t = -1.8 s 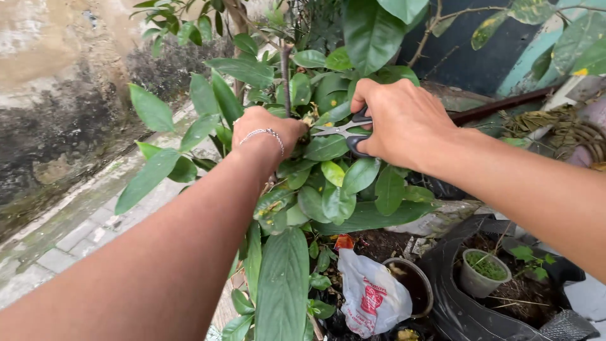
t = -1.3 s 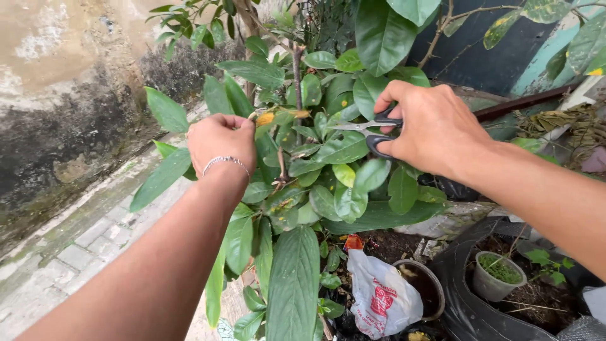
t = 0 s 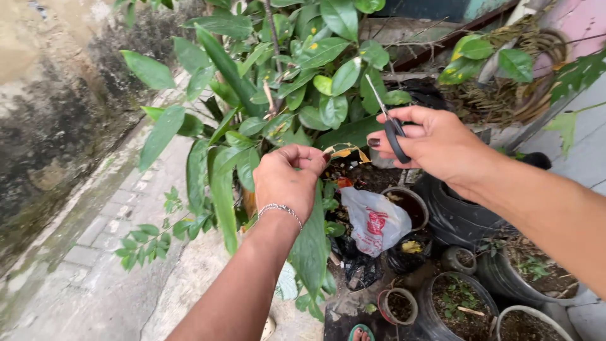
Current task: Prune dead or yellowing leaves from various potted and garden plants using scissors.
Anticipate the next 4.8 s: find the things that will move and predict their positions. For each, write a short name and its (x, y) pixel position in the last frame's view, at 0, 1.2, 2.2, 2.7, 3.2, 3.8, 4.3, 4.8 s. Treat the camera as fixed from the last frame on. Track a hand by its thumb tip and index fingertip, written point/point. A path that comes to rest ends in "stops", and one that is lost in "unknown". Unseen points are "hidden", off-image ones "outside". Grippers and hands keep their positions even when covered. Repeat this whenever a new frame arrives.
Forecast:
black-handled scissors: (389, 121) outside hidden hidden hidden hidden hidden hidden
small withered yellow leaf sprig: (346, 152) outside hidden hidden hidden hidden hidden hidden
left hand: (320, 158)/(319, 158) outside unknown
right hand: (381, 137)/(380, 121) outside unknown

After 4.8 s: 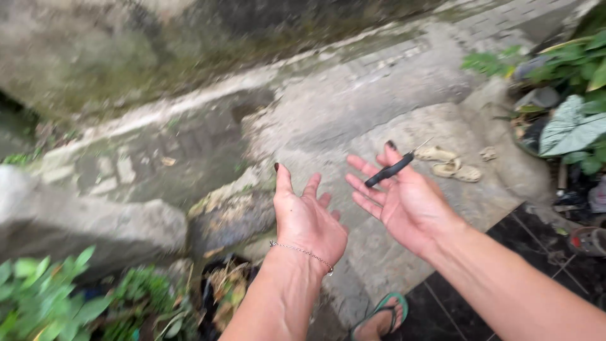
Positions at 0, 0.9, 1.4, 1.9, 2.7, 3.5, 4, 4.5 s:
black-handled scissors: (398, 165) outside outside outside outside outside outside outside
left hand: (279, 166)/(324, 172) outside outside outside outside outside outside outside
right hand: (390, 147)/(376, 160) outside outside outside outside outside outside outside

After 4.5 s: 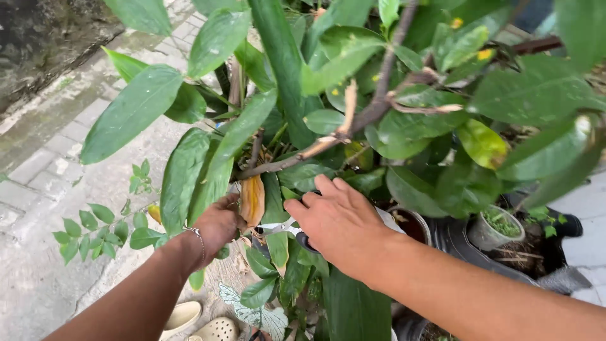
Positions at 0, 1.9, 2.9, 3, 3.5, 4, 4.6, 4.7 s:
black-handled scissors: (292, 228) (296, 192) (300, 200) (297, 205) (224, 202) (119, 217) outside outside
left hand: (243, 226)/(238, 199) (254, 202)/(252, 201) (245, 176)/(251, 179) (245, 197)/(251, 197) (133, 247)/(132, 223) outside outside outside
right hand: (319, 240)/(296, 210) (307, 207)/(303, 182) (315, 216)/(303, 191) (314, 220)/(301, 193) (232, 222)/(228, 196) (117, 237)/(130, 219) outside outside

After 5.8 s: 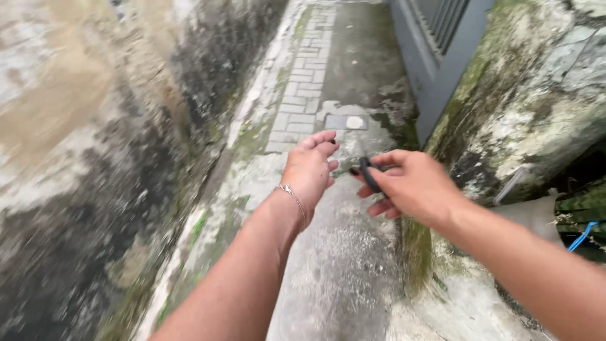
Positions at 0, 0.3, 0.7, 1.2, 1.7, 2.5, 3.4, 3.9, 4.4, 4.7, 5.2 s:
black-handled scissors: (367, 172) (377, 134) (461, 163) outside outside outside outside outside outside outside outside
left hand: (330, 142)/(334, 135) (379, 109)/(390, 118) (473, 147)/(480, 156) outside outside outside outside outside outside outside outside
right hand: (365, 166)/(366, 171) (372, 133)/(373, 134) (452, 165)/(467, 164) outside outside outside outside outside outside outside outside

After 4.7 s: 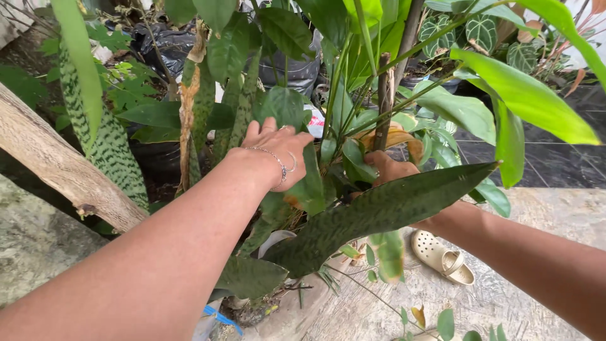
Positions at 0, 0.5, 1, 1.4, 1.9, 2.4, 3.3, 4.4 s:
black-handled scissors: (367, 177) (347, 189) (359, 183) (369, 178) (357, 163) (325, 202) (332, 184) (335, 157)
left hand: (282, 165)/(314, 133) (279, 178)/(300, 144) (332, 151)/(315, 141) (286, 159)/(287, 162) (294, 203)/(296, 201) (288, 202)/(284, 206) (308, 189)/(312, 184) (303, 172)/(304, 171)
right hand: (361, 197)/(372, 156) (340, 210)/(341, 171) (349, 224)/(320, 168) (384, 204)/(370, 177) (362, 184)/(364, 158) (342, 210)/(318, 172) (367, 196)/(355, 193) (341, 166)/(329, 150)

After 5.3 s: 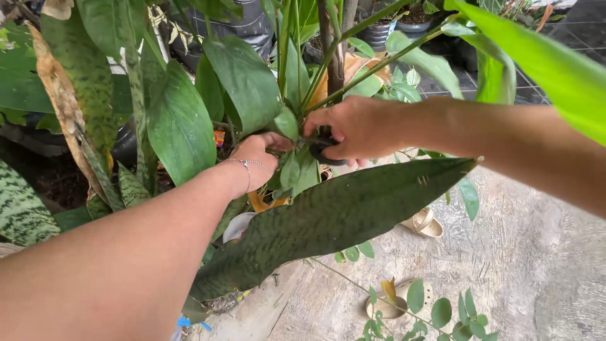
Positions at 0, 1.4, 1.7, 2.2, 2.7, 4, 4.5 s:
black-handled scissors: (317, 144) (325, 125) (327, 122) (318, 124) (322, 140) (288, 259) (276, 260)
wilted orange-brown leaf: (261, 202) (261, 202) (286, 191) (233, 154) (223, 119) (178, 185) (178, 185)
left hand: (269, 160)/(288, 146) (266, 141)/(261, 138) (257, 155)/(254, 154) (231, 149)/(237, 161) (244, 151)/(246, 164) (226, 309)/(235, 299) outside
right hand: (323, 158)/(308, 138) (339, 140)/(317, 119) (341, 140)/(318, 117) (336, 140)/(313, 119) (342, 169)/(314, 130) (288, 277)/(288, 250) (269, 266)/(288, 254)

